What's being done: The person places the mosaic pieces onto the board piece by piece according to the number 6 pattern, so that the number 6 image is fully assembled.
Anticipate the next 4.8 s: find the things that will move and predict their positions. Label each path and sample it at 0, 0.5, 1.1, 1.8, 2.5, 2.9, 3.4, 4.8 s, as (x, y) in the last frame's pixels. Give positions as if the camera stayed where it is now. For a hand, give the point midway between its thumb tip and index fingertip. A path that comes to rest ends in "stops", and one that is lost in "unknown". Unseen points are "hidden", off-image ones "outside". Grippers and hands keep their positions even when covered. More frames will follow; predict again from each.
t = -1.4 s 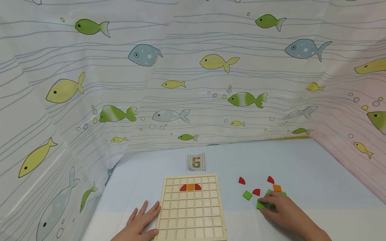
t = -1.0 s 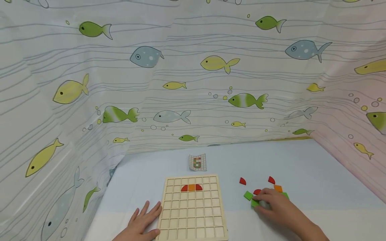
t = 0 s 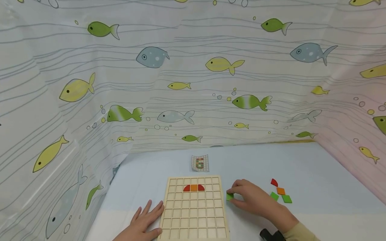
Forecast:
green square mosaic tile: (230, 197) (218, 195) (206, 195) (195, 194) (188, 195) stops
right hand: (225, 200) (213, 198) (200, 197) (188, 197) (180, 197) (179, 199) (179, 198) (208, 195)

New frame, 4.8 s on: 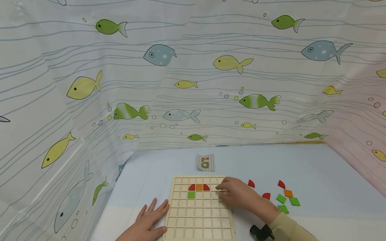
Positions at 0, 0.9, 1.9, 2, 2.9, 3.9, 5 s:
orange square mosaic tile: (289, 193) (289, 193) (289, 193) (289, 193) (287, 193) (268, 193) (227, 197)
right hand: (213, 195) (247, 195) (276, 192) (279, 192) (283, 197) (263, 196) (221, 200)

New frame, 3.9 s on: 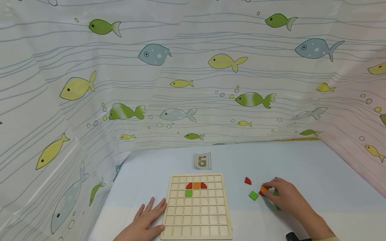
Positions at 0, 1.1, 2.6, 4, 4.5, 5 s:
orange square mosaic tile: (264, 190) (223, 194) (190, 200) stops
right hand: (259, 193) (218, 198) (183, 204) (184, 205) (195, 200) (208, 200)

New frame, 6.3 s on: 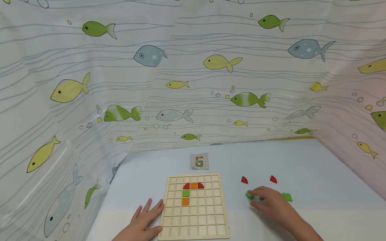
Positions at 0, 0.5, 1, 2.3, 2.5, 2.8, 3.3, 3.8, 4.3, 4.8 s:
green square mosaic tile: (275, 203) (275, 203) (275, 203) (263, 200) (258, 199) (251, 198) (238, 196) (227, 197) (214, 199) (202, 200)
right hand: (246, 201) (259, 204) (269, 208) (259, 204) (255, 204) (247, 203) (234, 200) (222, 201) (208, 203) (196, 202)

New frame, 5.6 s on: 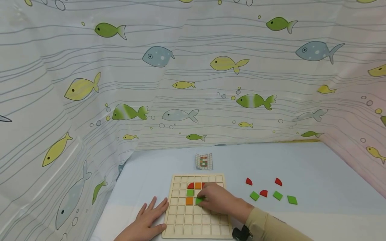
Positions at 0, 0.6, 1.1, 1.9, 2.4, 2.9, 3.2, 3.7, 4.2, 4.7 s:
right hand: (192, 204) (191, 205) (196, 203) (217, 200) (236, 196) (252, 193) (257, 196) (259, 201) (259, 202) (252, 197)

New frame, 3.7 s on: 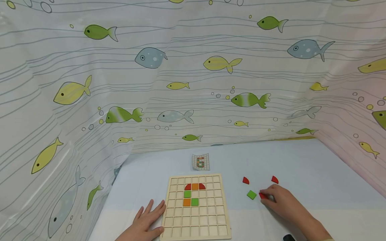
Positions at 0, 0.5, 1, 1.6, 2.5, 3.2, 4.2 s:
red quarter-circle mosaic tile: (263, 195) (262, 195) (255, 192) (238, 191) (214, 195) (204, 200) (202, 202)
right hand: (256, 200) (256, 200) (249, 196) (232, 194) (208, 199) (197, 206) (195, 207)

